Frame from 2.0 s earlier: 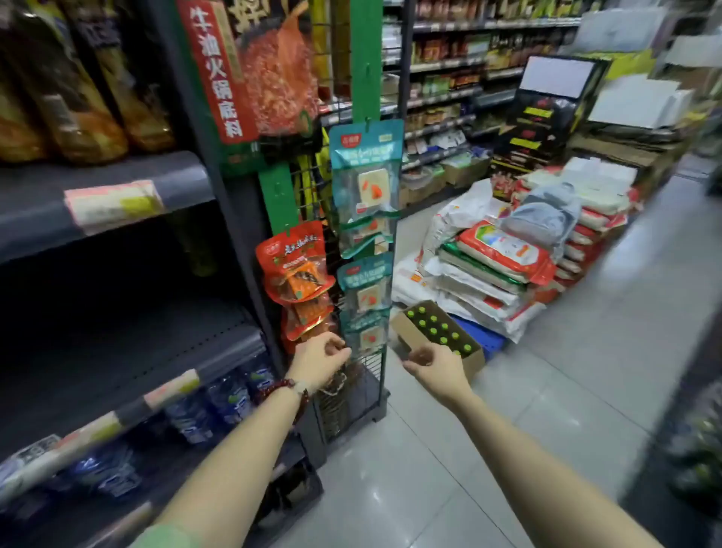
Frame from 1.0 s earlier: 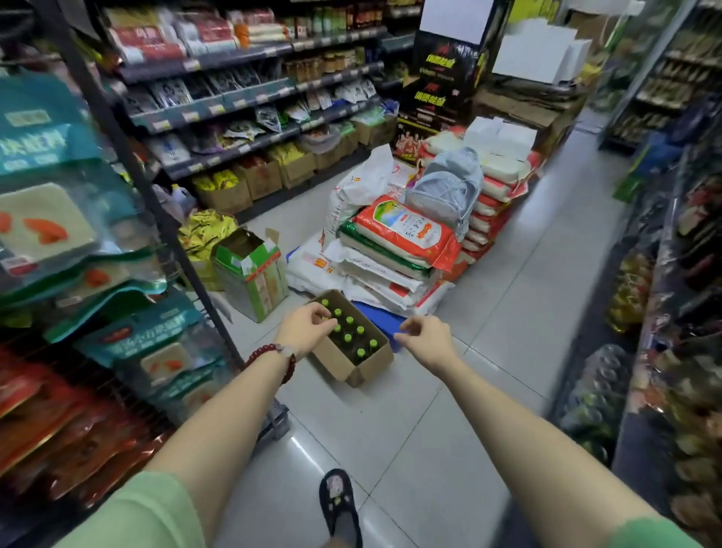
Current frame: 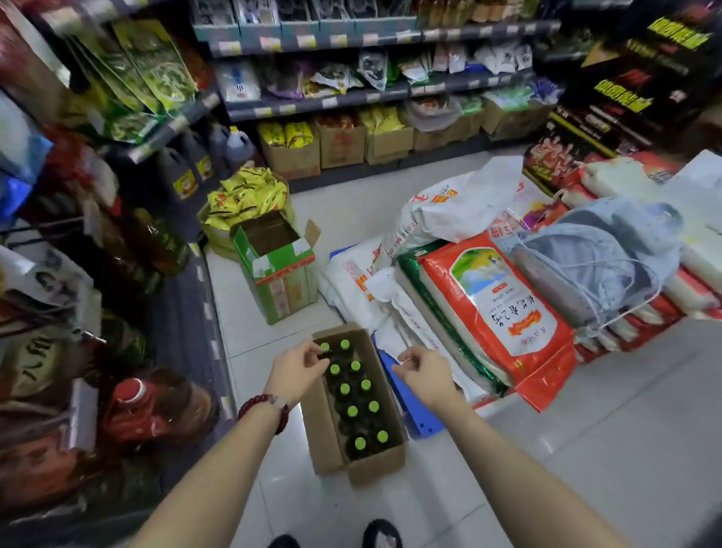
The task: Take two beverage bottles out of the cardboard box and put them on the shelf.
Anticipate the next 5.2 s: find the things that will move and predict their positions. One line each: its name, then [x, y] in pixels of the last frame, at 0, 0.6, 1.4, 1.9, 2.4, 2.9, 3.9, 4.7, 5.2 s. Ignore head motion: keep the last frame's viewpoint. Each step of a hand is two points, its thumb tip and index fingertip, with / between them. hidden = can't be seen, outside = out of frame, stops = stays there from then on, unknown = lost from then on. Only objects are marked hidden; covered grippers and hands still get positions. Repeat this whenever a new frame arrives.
green tea bottle with green cap: [336, 377] [336, 377] [337, 370] [340, 373] [341, 359] [314, 329] hidden hidden hidden
green tea bottle with green cap: [355, 374] [355, 374] [354, 369] [358, 369] [366, 353] [364, 315] hidden hidden hidden
left hand: [327, 360]/[324, 356] [344, 372]/[337, 359] [343, 364]/[335, 356] [347, 366]/[340, 360] [348, 340]/[339, 338] [329, 278]/[312, 266] unknown
right hand: [396, 367]/[399, 367] [361, 367]/[366, 359] [350, 363]/[354, 356] [350, 364]/[356, 359] [364, 336]/[371, 337] [353, 278]/[370, 282] unknown

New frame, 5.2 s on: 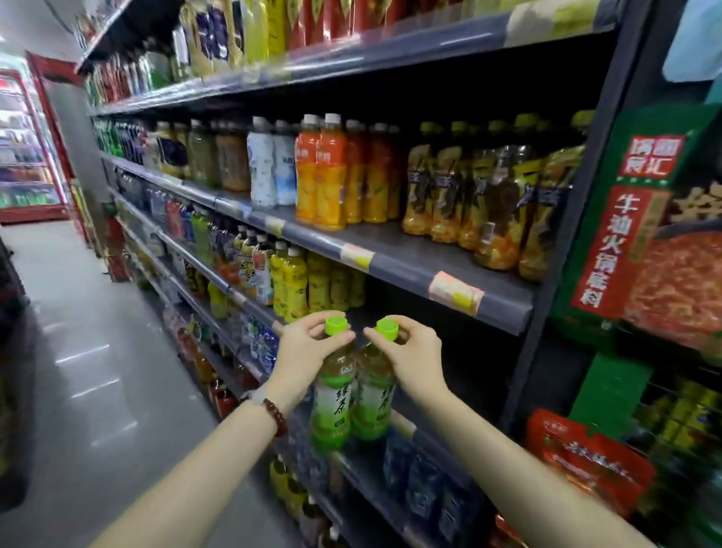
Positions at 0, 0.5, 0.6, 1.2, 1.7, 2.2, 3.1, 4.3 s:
green tea bottle with green cap: [334, 386] [303, 315] [301, 304] [308, 292] [312, 296] [315, 300] [319, 299] hidden
green tea bottle with green cap: [376, 382] [332, 320] [327, 313] [325, 302] [328, 305] [326, 306] [339, 312] hidden
left hand: [355, 334]/[346, 314] [327, 287]/[323, 272] [326, 283]/[323, 268] [332, 275]/[332, 260] [329, 293]/[335, 269] [324, 297]/[336, 275] [317, 330]/[321, 324] outside
right hand: [365, 329]/[375, 335] [331, 285]/[339, 286] [328, 281]/[338, 281] [333, 271]/[340, 272] [321, 287]/[343, 275] [323, 286]/[343, 277] [341, 336]/[361, 331] outside

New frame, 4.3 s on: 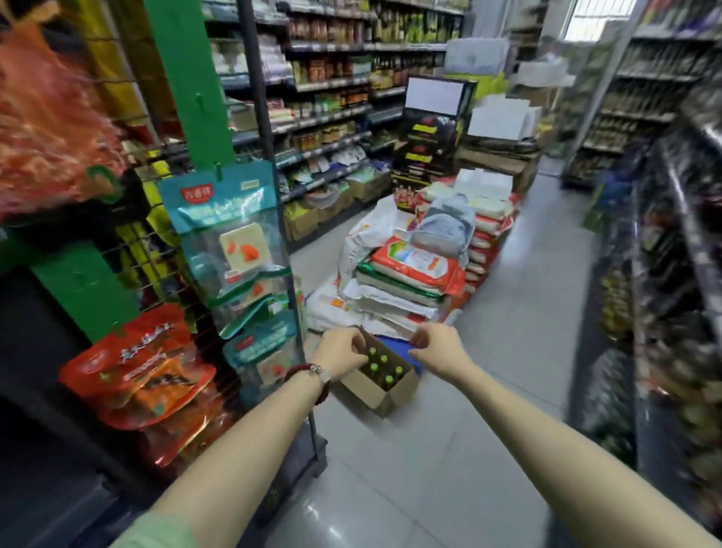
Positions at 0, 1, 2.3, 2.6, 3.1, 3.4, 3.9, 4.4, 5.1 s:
green tea bottle with green cap: hidden [394, 299] [365, 362] [361, 361] [366, 343] [366, 311] [367, 243] [367, 241] [267, 486]
green tea bottle with green cap: hidden [401, 293] [373, 357] [372, 355] [375, 336] [379, 306] [378, 240] [370, 231] [280, 419]
left hand: [365, 356]/[364, 346] [382, 277]/[377, 278] [367, 358]/[358, 353] [362, 357]/[356, 355] [366, 335]/[360, 333] [367, 301]/[358, 299] [359, 228]/[352, 224] [340, 212]/[332, 208] [197, 439]/[163, 440]
right hand: [412, 351]/[415, 346] [418, 269]/[416, 269] [372, 354]/[371, 348] [369, 354]/[368, 351] [372, 331]/[371, 328] [374, 298]/[374, 296] [366, 222]/[362, 221] [351, 198]/[350, 201] [230, 389]/[216, 390]

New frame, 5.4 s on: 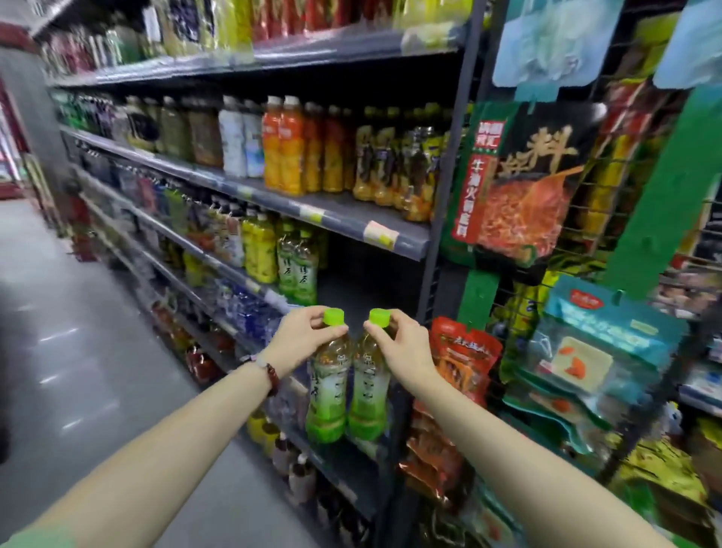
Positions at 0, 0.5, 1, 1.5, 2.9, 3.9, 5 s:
green tea bottle with green cap: [329, 379] [315, 286] [327, 281] [327, 281] [323, 276] stops
green tea bottle with green cap: [370, 377] [343, 291] [348, 289] [341, 286] stops
left hand: [346, 330]/[343, 319] [321, 251]/[319, 243] [330, 249]/[331, 243] [331, 246]/[329, 247] [328, 296]/[334, 288] outside outside
right hand: [365, 322]/[372, 322] [337, 258]/[343, 255] [343, 251]/[353, 252] [337, 248]/[345, 252] [351, 297]/[362, 293] outside outside

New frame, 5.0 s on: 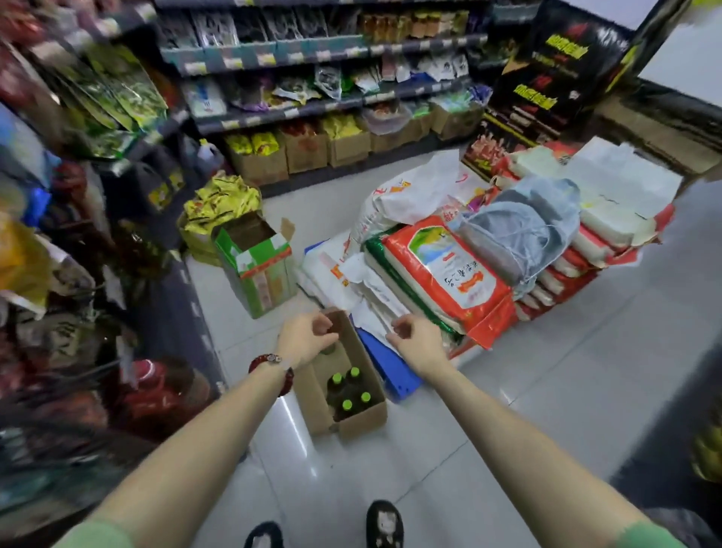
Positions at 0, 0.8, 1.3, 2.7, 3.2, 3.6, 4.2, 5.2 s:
green tea bottle with green cap: [337, 386] [337, 386] [338, 381] [279, 304] outside hidden hidden hidden
green tea bottle with green cap: [354, 382] [354, 382] [353, 380] [327, 274] outside hidden hidden hidden
left hand: [337, 333]/[331, 323] [342, 381]/[335, 371] [340, 374]/[334, 362] [270, 247]/[255, 239] outside unknown
right hand: [389, 334]/[393, 328] [356, 373]/[360, 366] [349, 373]/[353, 365] [291, 219]/[297, 219] outside unknown

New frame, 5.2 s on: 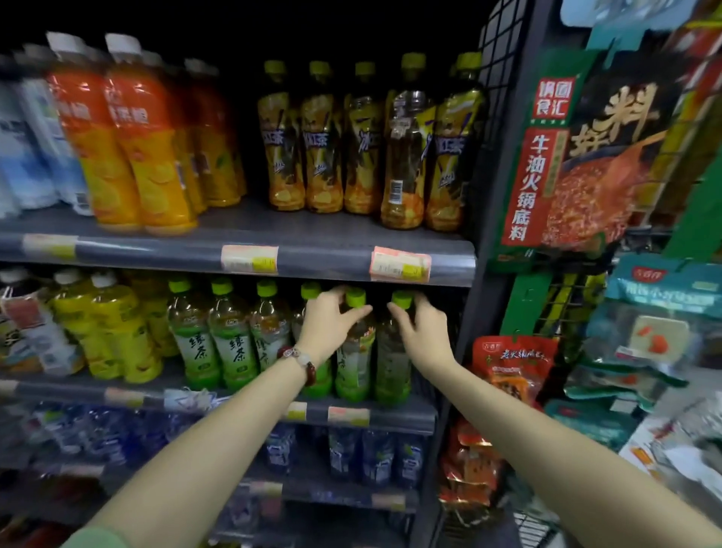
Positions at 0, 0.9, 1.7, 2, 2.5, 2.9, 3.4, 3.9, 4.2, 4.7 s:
left hand: [371, 304]/[356, 294] [360, 326]/[347, 285] [473, 389]/[474, 366] [618, 440]/[616, 416] outside outside outside [654, 504]/[640, 493] [625, 507]/[612, 491] [622, 505]/[610, 491]
right hand: [392, 303]/[399, 308] [392, 318]/[402, 305] [495, 388]/[489, 372] [649, 441]/[646, 427] outside outside outside [681, 518]/[678, 509] [646, 517]/[646, 507] [631, 511]/[630, 503]

